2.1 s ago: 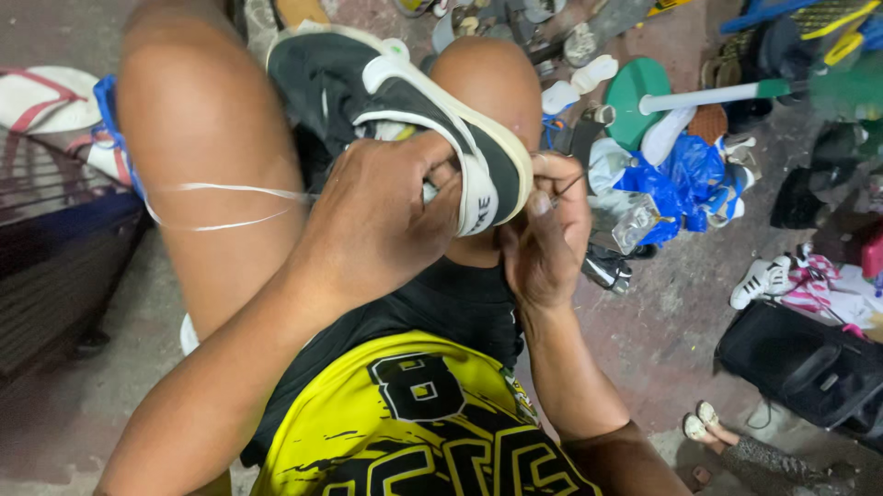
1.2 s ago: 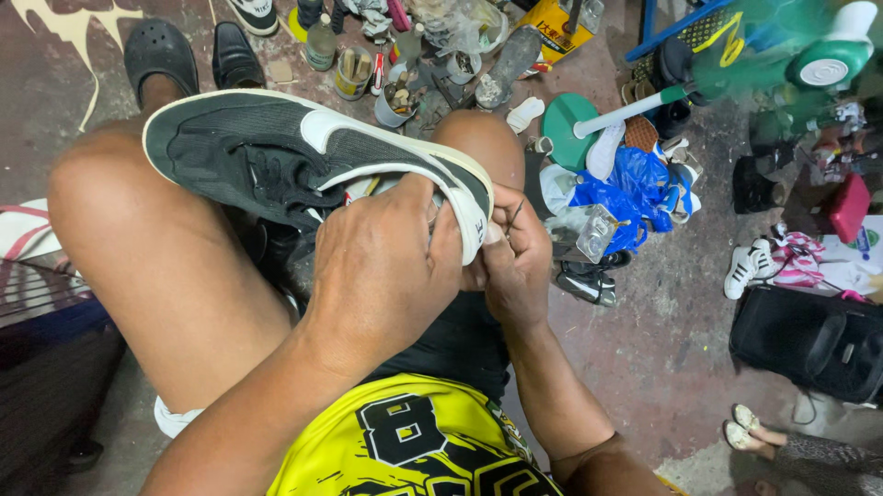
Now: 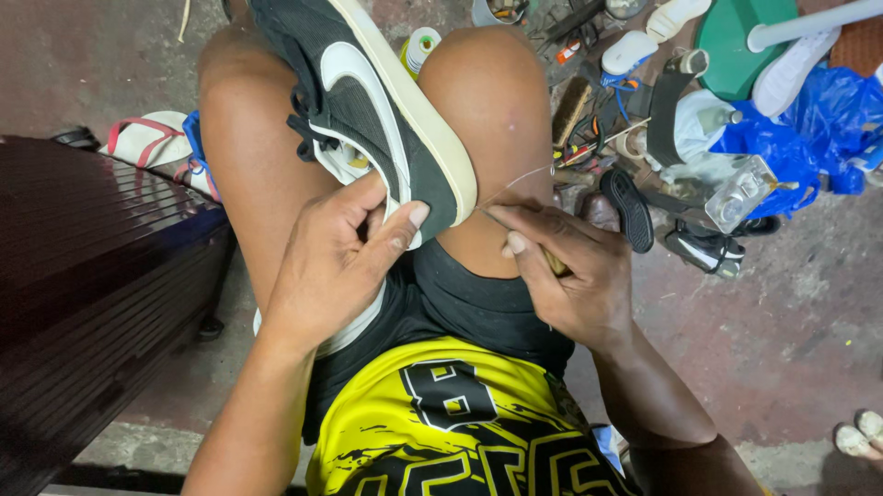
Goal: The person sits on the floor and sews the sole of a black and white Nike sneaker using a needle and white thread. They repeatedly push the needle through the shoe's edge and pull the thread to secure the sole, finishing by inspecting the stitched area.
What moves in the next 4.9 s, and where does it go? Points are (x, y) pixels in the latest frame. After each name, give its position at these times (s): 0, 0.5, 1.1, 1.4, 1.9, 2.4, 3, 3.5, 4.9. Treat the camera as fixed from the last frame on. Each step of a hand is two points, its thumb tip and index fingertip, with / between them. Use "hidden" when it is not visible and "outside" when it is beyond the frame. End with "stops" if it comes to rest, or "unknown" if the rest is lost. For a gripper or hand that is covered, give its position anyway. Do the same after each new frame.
black and white Nike sneaker: (366, 110) (343, 110) (332, 110) (334, 108) (345, 114) (344, 111) (341, 108) (354, 119) (388, 95)
wooden-handled stitching awl: (541, 251) (510, 240) (463, 210) (454, 202) (460, 211) (455, 207) hidden hidden (541, 205)
left hand: (417, 216)/(403, 227) (403, 220)/(386, 226) (409, 216)/(369, 240) (410, 215)/(374, 241) (413, 227)/(400, 222) (418, 211)/(399, 216) (412, 206)/(388, 219) (406, 200)/(398, 199) (423, 229)/(417, 181)
right hand: (513, 236)/(500, 207) (489, 229)/(468, 200) (488, 224)/(459, 196) (488, 223)/(463, 199) (494, 225)/(475, 204) (488, 232)/(468, 213) (467, 223)/(470, 215) (451, 204)/(453, 193) (517, 202)/(524, 199)

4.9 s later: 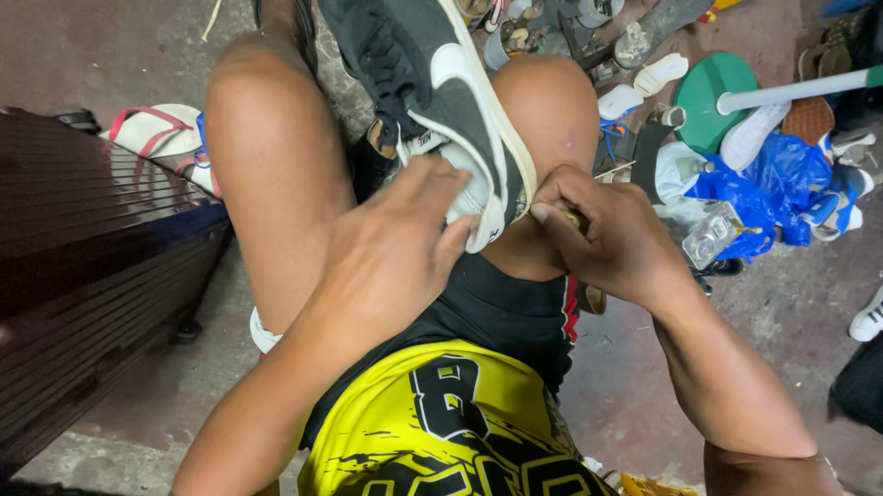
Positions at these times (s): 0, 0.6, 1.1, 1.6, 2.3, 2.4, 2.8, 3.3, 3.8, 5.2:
black and white Nike sneaker: (441, 103) (410, 113) (390, 113) (395, 114) (400, 114) (400, 118) (397, 116) (405, 108) (413, 104) (413, 104)
wooden-handled stitching awl: (563, 216) (532, 222) (495, 214) (498, 209) (501, 203) (523, 201) (547, 201) (521, 218) (525, 257) (491, 252)
white thread: hidden (496, 212) (479, 213) (477, 211) (491, 201) (503, 202) (502, 204) (491, 210) (472, 231) (481, 244)
left hand: (461, 226)/(458, 183) (412, 187)/(421, 184) (422, 205)/(436, 201) (414, 205)/(417, 213) (423, 201)/(428, 203) (421, 205)/(434, 203) (368, 188)/(370, 166) (477, 228)/(481, 213) (425, 232)/(420, 184) (471, 257)/(459, 163)
right hand: (540, 213)/(546, 211) (515, 216)/(521, 216) (498, 220)/(504, 213) (494, 218)/(498, 211) (504, 214)/(525, 203) (503, 207)/(546, 201) (537, 209)/(582, 215) (516, 231)/(541, 225) (490, 266)/(494, 256) (509, 242)/(490, 204)

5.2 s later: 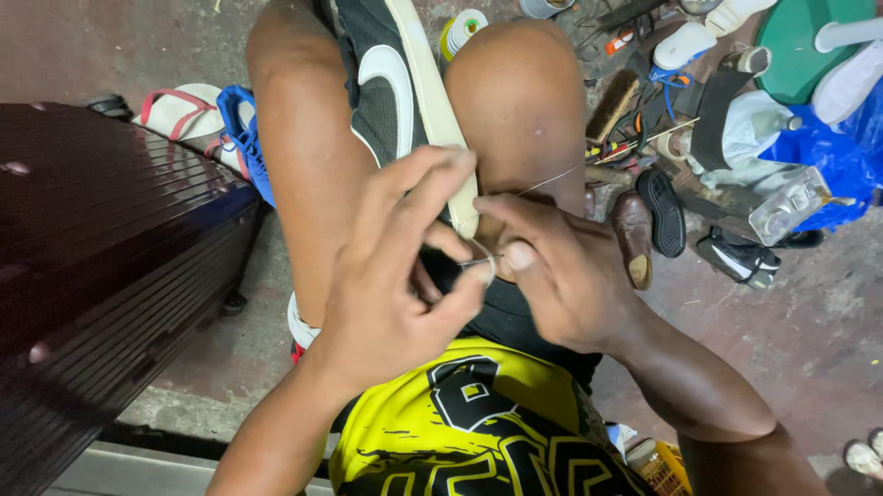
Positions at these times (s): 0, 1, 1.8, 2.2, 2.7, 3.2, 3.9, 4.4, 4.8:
black and white Nike sneaker: (396, 96) (423, 118) (428, 119) (430, 116) (435, 126) (422, 129) (435, 136) (436, 137) (403, 151)
wooden-handled stitching awl: (499, 259) (540, 242) (539, 229) (546, 232) (571, 237) (573, 256) (595, 272) (639, 252) (601, 217)
white thread: (486, 258) (529, 227) (386, 210) (337, 141) (547, 225) (520, 241) (534, 243) (557, 246) (544, 270)
left hand: (474, 274)/(455, 176) (429, 214)/(426, 217) (332, 200)/(315, 190) (434, 226)/(429, 215) (454, 239)/(424, 243) (438, 239)/(424, 249) (441, 247)/(458, 228) (442, 244)/(441, 235) (496, 273)/(447, 288)
right hand: (520, 247)/(500, 206) (469, 261)/(494, 199) (472, 250)/(492, 191) (485, 253)/(494, 199) (505, 268)/(519, 203) (533, 306)/(550, 175) (555, 291)/(569, 185) (586, 251)/(598, 261) (590, 211)/(584, 237)

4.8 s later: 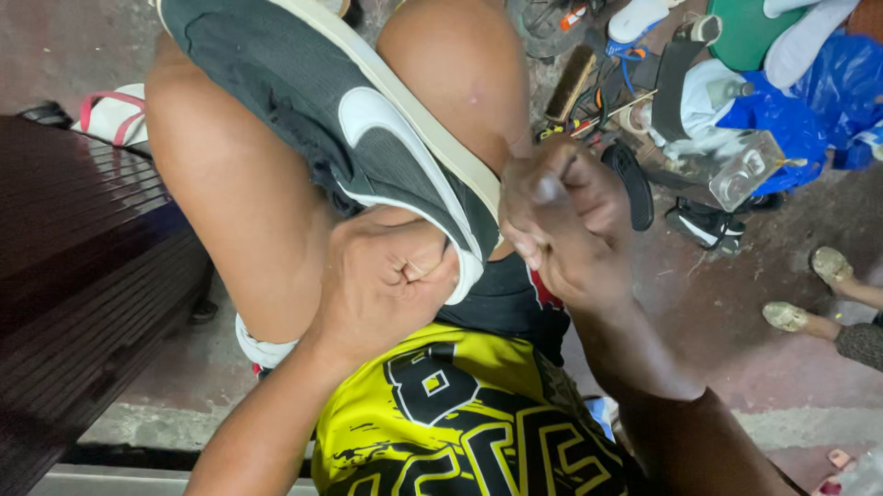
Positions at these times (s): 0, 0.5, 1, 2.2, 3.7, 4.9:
black and white Nike sneaker: (338, 124) (331, 111) (371, 113) (359, 94) (356, 114) (336, 132)
wooden-handled stitching awl: (557, 183) (510, 144) (548, 137) (551, 220) (528, 221) (479, 148)
white thread: (502, 242) (507, 230) (511, 218) (527, 152) (469, 214) (460, 128)
left hand: (456, 250)/(406, 269) (447, 241)/(398, 262) (438, 236)/(385, 253) (463, 187)/(450, 180) (382, 228)/(394, 208) (382, 227)/(387, 222)
right hand: (542, 176)/(540, 206) (452, 122)/(494, 159) (571, 146)/(561, 183) (482, 241)/(517, 149) (486, 223)/(487, 215) (420, 129)/(442, 161)

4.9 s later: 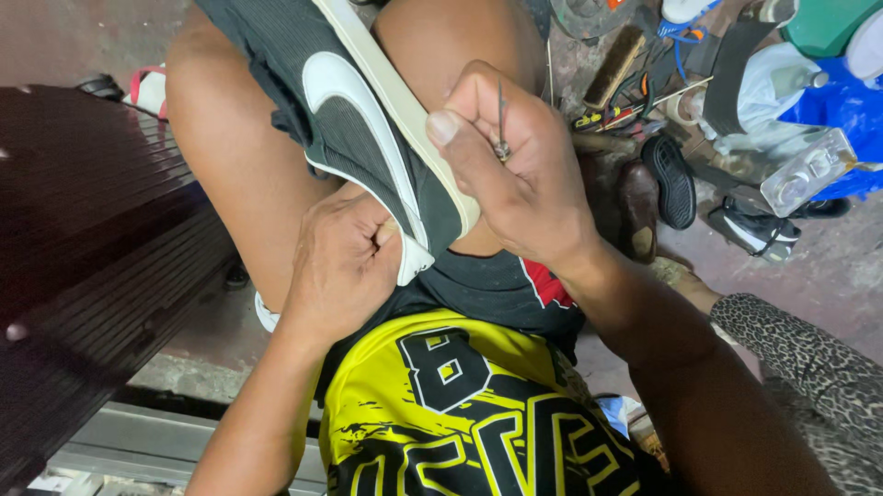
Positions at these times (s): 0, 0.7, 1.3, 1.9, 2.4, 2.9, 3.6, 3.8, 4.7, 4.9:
black and white Nike sneaker: (352, 117) (380, 114) (365, 117) (360, 116) (367, 116) (372, 115) (372, 115) (367, 113) (364, 120) (367, 114)
wooden-handled stitching awl: (502, 145) (566, 249) (565, 269) (619, 242) (499, 242) (500, 227) (493, 237) (505, 268) (552, 246) (563, 241)
white thread: (483, 121) (492, 250) (495, 249) (512, 203) (500, 214) (496, 211) (482, 235) (484, 247) (559, 223) (539, 221)
left hand: (395, 221)/(401, 216) (385, 236)/(403, 219) (435, 245)/(418, 194) (402, 214)/(395, 188) (404, 208)/(406, 187) (405, 208)/(410, 183) (410, 209)/(412, 187) (409, 207)/(407, 191) (384, 228)/(381, 227) (379, 219)/(361, 228)
right hand: (437, 121)/(461, 156) (590, 197)/(566, 215) (560, 213)/(559, 242) (641, 196)/(583, 194) (502, 243)/(492, 222) (507, 228)/(495, 211) (509, 239)/(491, 226) (517, 267)/(508, 270) outside (537, 255)/(534, 196)

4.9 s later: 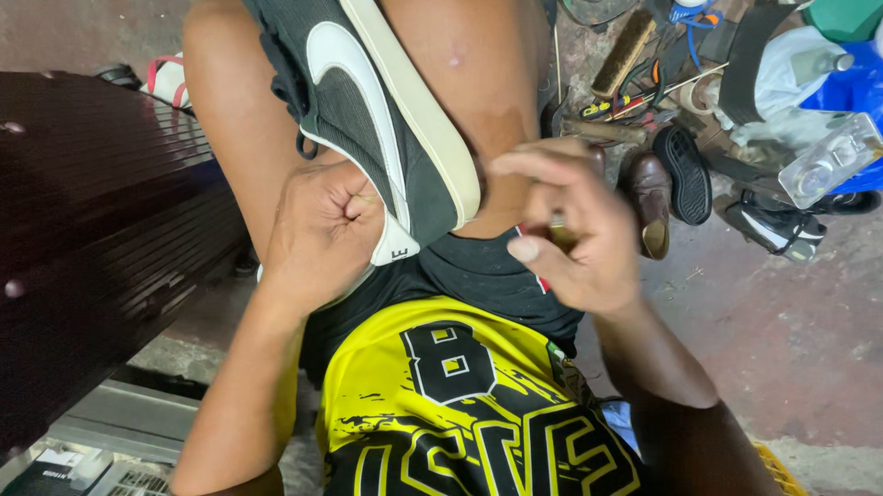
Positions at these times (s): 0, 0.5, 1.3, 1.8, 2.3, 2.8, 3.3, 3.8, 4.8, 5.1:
black and white Nike sneaker: (366, 99) (369, 92) (361, 96) (356, 92) (379, 89) (382, 84) (398, 107) (370, 108) (364, 97) (364, 96)
wooden-handled stitching awl: (557, 227) (544, 254) (483, 209) (487, 196) (498, 199) (491, 196) (483, 193) (500, 204) (535, 227) (558, 234)
white thread: (534, 208) (475, 200) (475, 200) (475, 200) (475, 200) hidden hidden hidden (298, 233) (290, 202)
left hand: (376, 204)/(357, 212) (426, 229)/(412, 216) (432, 225)/(392, 245) (445, 213)/(423, 218) (457, 208)/(437, 208) (455, 195)/(432, 207) (451, 194)/(420, 205) (428, 224)/(414, 219) (186, 190)/(220, 233) (222, 187)/(241, 188)
right hand: (531, 240)/(530, 182) (516, 236)/(501, 205) (514, 236)/(491, 195) (520, 223)/(497, 190) (526, 226)/(518, 219) (516, 214)/(518, 205) (500, 194)/(503, 185) (496, 212)/(486, 181) (499, 212)/(505, 212) (520, 222)/(521, 225)

